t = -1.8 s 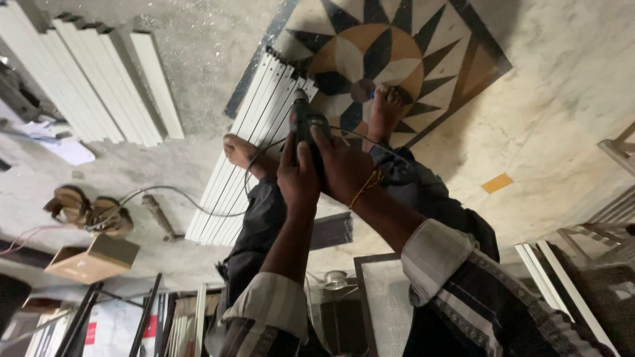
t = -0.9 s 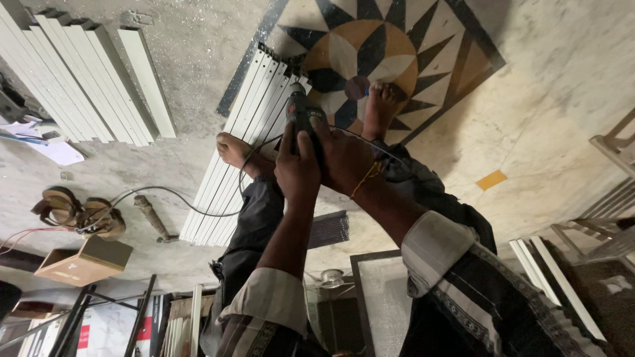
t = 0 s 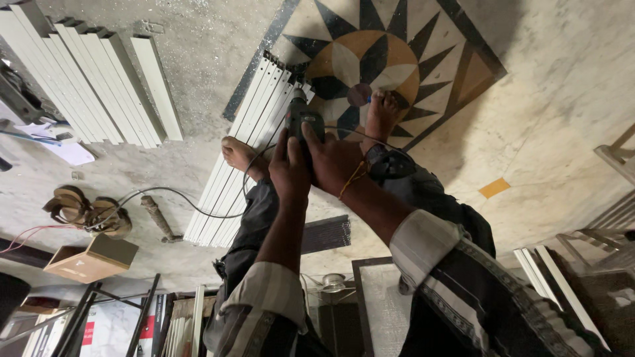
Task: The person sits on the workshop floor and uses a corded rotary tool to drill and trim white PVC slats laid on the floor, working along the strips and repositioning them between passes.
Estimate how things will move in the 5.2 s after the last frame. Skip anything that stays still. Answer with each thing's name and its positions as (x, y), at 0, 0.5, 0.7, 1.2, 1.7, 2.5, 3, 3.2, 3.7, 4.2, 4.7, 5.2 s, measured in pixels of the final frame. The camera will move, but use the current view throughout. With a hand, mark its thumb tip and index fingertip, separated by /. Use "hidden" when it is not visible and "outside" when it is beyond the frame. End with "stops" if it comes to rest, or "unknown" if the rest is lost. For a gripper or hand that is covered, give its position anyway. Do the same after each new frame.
dark green corded electric drill: (304, 123) (307, 135) (309, 134) (310, 128) (310, 125) (315, 144) (317, 138) (316, 138) (317, 138) (317, 131) (319, 129) (308, 210)
left hand: (292, 139)/(285, 128) (301, 152)/(292, 138) (302, 150)/(292, 138) (307, 146)/(293, 134) (301, 143)/(292, 133) (309, 157)/(300, 144) (312, 152)/(301, 139) (311, 154)/(300, 141) (312, 152)/(301, 140) (324, 142)/(309, 130) (316, 136)/(304, 123) (299, 229)/(287, 206)
right hand: (304, 155)/(305, 120) (311, 170)/(314, 133) (313, 170)/(315, 132) (313, 172)/(321, 128) (310, 162)/(317, 124) (319, 176)/(322, 139) (318, 175)/(326, 134) (317, 179)/(327, 136) (319, 175)/(326, 135) (322, 171)/(333, 126) (321, 156)/(326, 118) (340, 263)/(336, 209)

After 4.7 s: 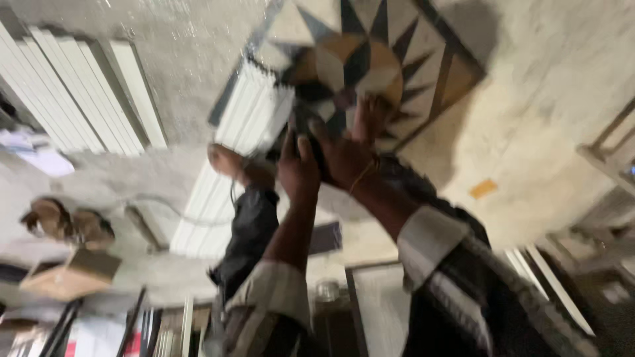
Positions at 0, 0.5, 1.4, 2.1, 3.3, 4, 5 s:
dark green corded electric drill: (306, 129) (297, 210) outside (297, 305) (290, 210) (292, 212) (286, 208)
left hand: (304, 136)/(291, 124) (288, 229)/(275, 207) (321, 323)/(331, 328) (273, 282)/(284, 267) (295, 223)/(278, 206) (298, 223)/(279, 207) (288, 219)/(273, 207)
right hand: (308, 156)/(313, 117) (331, 263)/(326, 208) outside outside/(312, 301) (298, 240)/(303, 211) (300, 243)/(305, 211) (292, 236)/(295, 208)

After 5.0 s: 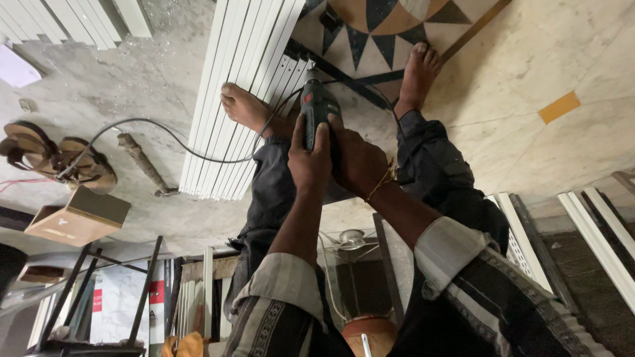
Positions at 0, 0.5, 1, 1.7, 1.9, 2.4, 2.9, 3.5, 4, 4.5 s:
dark green corded electric drill: (319, 113) (317, 109) (318, 100) (313, 113) (313, 114) (307, 114) (303, 112) (303, 111) (296, 119) (295, 117)
left hand: (323, 126)/(301, 116) (317, 119)/(298, 110) (315, 111)/(299, 101) (312, 128)/(294, 116) (311, 128)/(293, 117) (301, 128)/(288, 118) (295, 124)/(284, 113) (294, 124)/(288, 112) (287, 133)/(278, 121) (286, 130)/(275, 120)
right hand: (329, 152)/(333, 110) (322, 149)/(327, 102) (329, 136)/(324, 88) (331, 165)/(325, 113) (330, 161)/(325, 111) (319, 160)/(313, 110) (315, 157)/(307, 108) (322, 141)/(305, 101) (315, 160)/(297, 115) (317, 166)/(300, 113)

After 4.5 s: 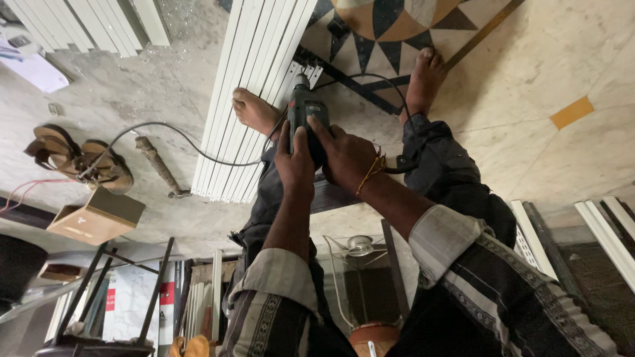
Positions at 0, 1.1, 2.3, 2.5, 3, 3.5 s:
dark green corded electric drill: (308, 117) (309, 117) (305, 127) (306, 127) stops
left hand: (299, 129)/(289, 120) (298, 125)/(290, 117) (295, 136)/(286, 126) (293, 137)/(286, 128) (293, 141)/(289, 130) (297, 146)/(297, 135)
right hand: (328, 165)/(312, 113) (325, 151)/(309, 108) (323, 167)/(308, 119) (321, 168)/(308, 121) (318, 166)/(305, 125) (328, 168)/(306, 137)

